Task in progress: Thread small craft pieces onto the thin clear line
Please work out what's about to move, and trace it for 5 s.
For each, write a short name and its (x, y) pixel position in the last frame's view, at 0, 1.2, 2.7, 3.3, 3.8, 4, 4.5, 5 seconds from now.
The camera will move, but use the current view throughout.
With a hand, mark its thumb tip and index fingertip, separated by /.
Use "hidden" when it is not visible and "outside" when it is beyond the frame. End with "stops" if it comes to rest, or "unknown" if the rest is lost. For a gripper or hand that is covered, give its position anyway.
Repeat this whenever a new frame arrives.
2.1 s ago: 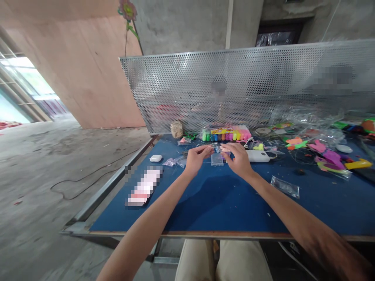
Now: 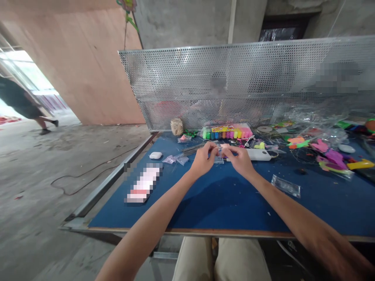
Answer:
thin clear line with small beads: (219, 151) (217, 163) (218, 160) (217, 157) (216, 162) (217, 163) (217, 165) (216, 162)
left hand: (217, 149)/(218, 150) (220, 158)/(220, 164) (219, 157)/(220, 161) (215, 148)/(216, 154) (218, 150)/(217, 157) (218, 152)/(218, 158) (217, 163)/(217, 162) (215, 157)/(216, 157)
right hand: (226, 150)/(223, 155) (224, 161)/(221, 161) (221, 158)/(224, 158) (230, 150)/(228, 137) (226, 155)/(218, 147) (225, 154)/(219, 146) (218, 163)/(216, 166) (224, 154)/(220, 149)

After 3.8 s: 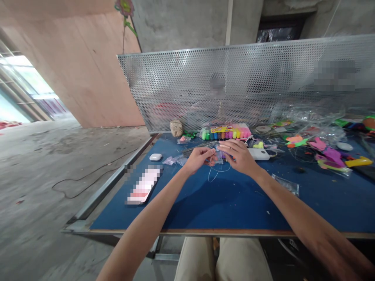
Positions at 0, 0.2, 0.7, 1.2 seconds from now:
left hand: (216, 151)/(216, 157) (217, 152)/(216, 158) (216, 164)/(216, 162) (214, 157)/(215, 158)
right hand: (225, 155)/(217, 148) (224, 154)/(217, 146) (217, 164)/(215, 166) (223, 154)/(218, 149)

